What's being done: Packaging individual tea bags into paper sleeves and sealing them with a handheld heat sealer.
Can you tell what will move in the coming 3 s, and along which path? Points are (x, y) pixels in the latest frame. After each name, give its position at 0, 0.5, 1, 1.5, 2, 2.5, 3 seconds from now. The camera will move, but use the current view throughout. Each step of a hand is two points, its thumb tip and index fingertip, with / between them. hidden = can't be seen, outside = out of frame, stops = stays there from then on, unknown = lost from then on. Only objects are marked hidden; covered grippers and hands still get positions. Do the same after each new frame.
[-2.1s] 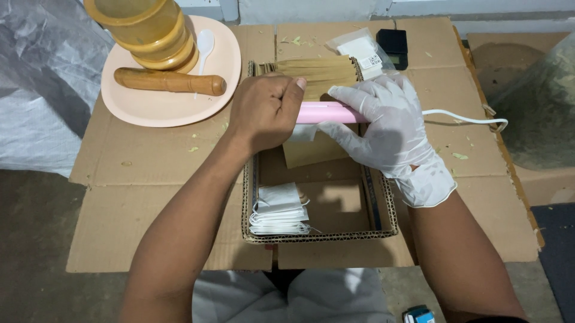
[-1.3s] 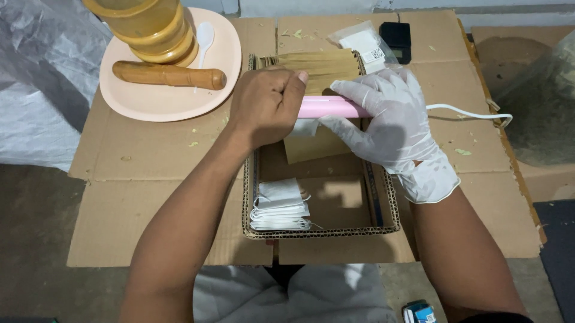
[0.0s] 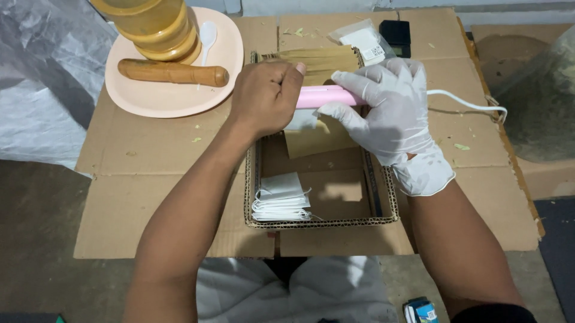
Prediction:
left hand: (300, 64)/(276, 96) (300, 63)/(275, 97) (301, 65)/(276, 98) (302, 66)/(277, 100) (302, 67)/(278, 100) (304, 74)/(291, 109) (303, 72)/(294, 109)
right hand: (322, 110)/(333, 78) (321, 110)/(337, 78) (323, 110)/(343, 82) (321, 109)/(341, 83) (322, 109)/(342, 83) (328, 113)/(347, 86) (333, 105)/(360, 58)

